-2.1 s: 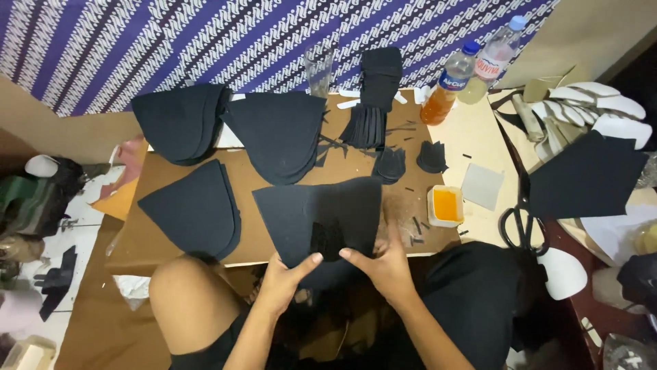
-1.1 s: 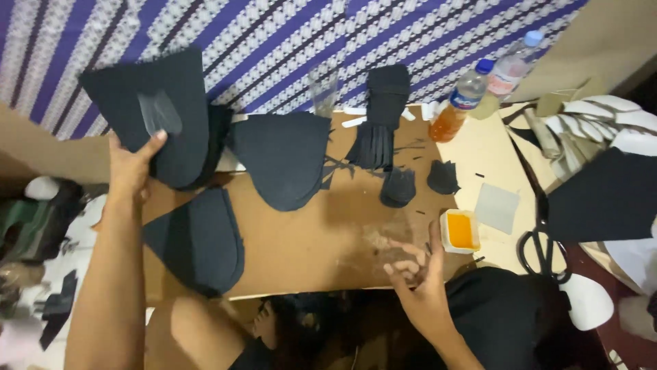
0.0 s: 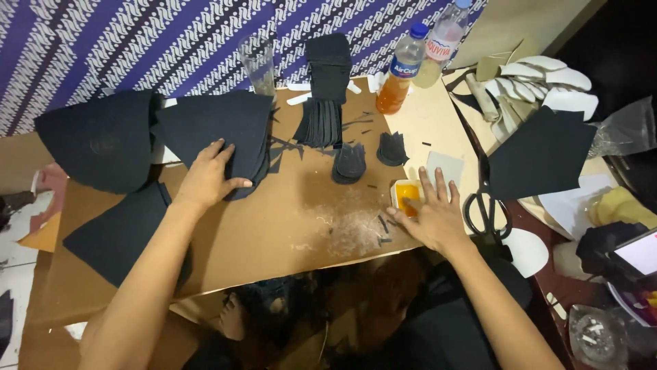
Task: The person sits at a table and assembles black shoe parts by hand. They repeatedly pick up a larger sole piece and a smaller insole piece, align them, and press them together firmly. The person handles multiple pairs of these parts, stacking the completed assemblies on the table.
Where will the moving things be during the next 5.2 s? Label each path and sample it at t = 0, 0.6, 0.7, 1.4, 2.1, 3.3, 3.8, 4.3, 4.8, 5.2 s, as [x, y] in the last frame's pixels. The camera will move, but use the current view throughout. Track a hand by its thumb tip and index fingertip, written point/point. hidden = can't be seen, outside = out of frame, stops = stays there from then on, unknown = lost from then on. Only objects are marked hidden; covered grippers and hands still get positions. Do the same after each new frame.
large black rounded shoe panel: [219, 136] [237, 148] [275, 198] [303, 234] [301, 233] [299, 233] [300, 235] [301, 233] [263, 264] [312, 242]
left hand: [248, 184]/[232, 147] [252, 203]/[266, 178] [298, 253]/[308, 232] [293, 253]/[262, 216] [296, 270]/[284, 218] [297, 269]/[283, 218] [295, 268]/[264, 220] [299, 260]/[272, 239] [250, 230]/[268, 210] [311, 200]/[313, 189]
right hand: [390, 211]/[403, 203] [413, 221]/[423, 223] [415, 217]/[424, 217] [421, 222]/[431, 217] [311, 234]/[299, 222] [312, 247]/[302, 246] [326, 238]/[312, 232] [332, 235]/[318, 211] [391, 211]/[405, 203] [412, 212]/[423, 217]

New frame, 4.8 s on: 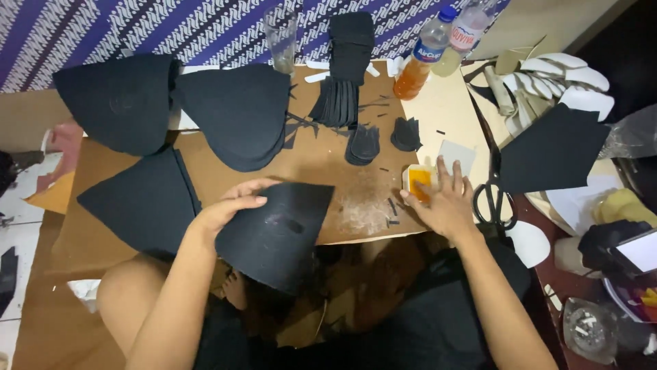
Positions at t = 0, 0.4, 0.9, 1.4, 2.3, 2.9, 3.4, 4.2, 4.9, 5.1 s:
large black rounded shoe panel: [275, 232] [320, 218] [318, 215] [318, 208] [318, 206] [313, 205] [313, 205] [322, 208] [314, 204] [315, 203]
left hand: [265, 198]/[282, 181] [322, 178]/[324, 167] [293, 207]/[271, 190] [297, 184]/[292, 174] [297, 182]/[294, 167] [299, 181]/[297, 167] [300, 180]/[298, 167] [303, 212]/[280, 193] [293, 201]/[293, 178] [294, 200]/[295, 177]
right hand: [402, 192]/[415, 187] [423, 194]/[433, 200] [428, 201]/[440, 204] [318, 216]/[315, 189] [315, 214]/[316, 191] [320, 212]/[309, 195] [328, 219]/[312, 210] [423, 194]/[422, 182] [437, 198]/[436, 198] [412, 202]/[420, 212]

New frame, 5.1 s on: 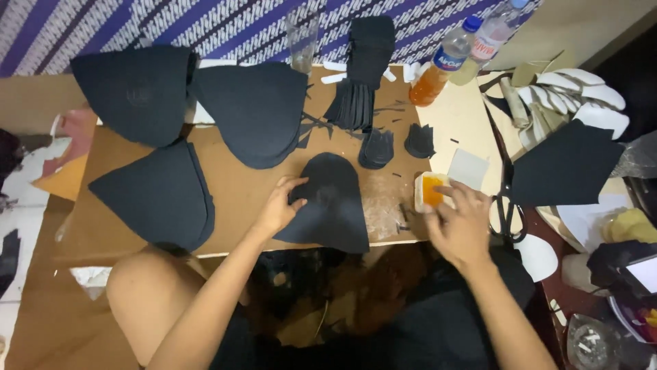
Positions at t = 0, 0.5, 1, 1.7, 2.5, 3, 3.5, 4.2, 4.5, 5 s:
small black tulip-shaped patch: [420, 140] [420, 140] [420, 140] [420, 140] [420, 140] [420, 140] [420, 140] [420, 138] [421, 138] [427, 125]
left hand: [306, 201]/[308, 178] [304, 201]/[308, 181] [304, 201]/[308, 180] [304, 200]/[307, 180] [305, 200]/[307, 179] [305, 201]/[308, 179] [305, 205]/[302, 184] [301, 208]/[306, 190] [300, 208]/[305, 192] [300, 195]/[293, 182]
right hand: [428, 210]/[435, 221] [331, 201]/[317, 192] [333, 219]/[318, 213] [340, 211]/[322, 200] [342, 227]/[327, 213] [334, 213]/[326, 193] [337, 215]/[334, 211] [425, 146]/[447, 132] [432, 146]/[449, 131] [437, 131]/[467, 108]

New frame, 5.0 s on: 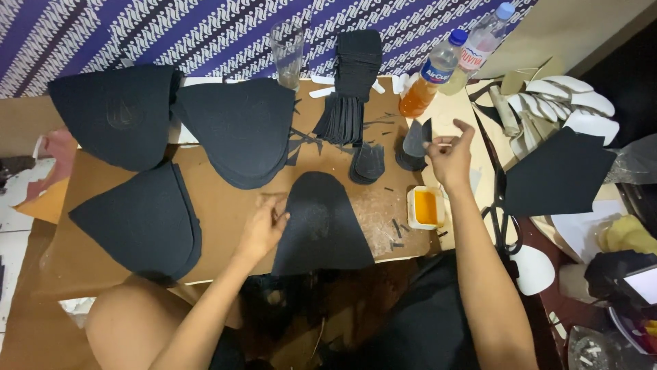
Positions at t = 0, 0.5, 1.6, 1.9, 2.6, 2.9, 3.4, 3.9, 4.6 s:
small black tulip-shaped patch: [417, 140] [320, 228] [319, 223] stops
left hand: [290, 215]/[283, 201] [323, 242]/[315, 237] [307, 215]/[304, 220] [309, 215]/[304, 219] [307, 211]/[301, 217] [309, 224]/[308, 212] [309, 220]/[311, 210] [313, 222]/[310, 209] [315, 234]/[310, 213]
right hand: [428, 146]/[456, 123] [330, 229]/[338, 185] [331, 215]/[346, 199] [332, 212]/[346, 198] [330, 212]/[345, 199] [333, 216]/[339, 198] [329, 218]/[333, 201] [328, 216]/[331, 197] [327, 221]/[329, 198]

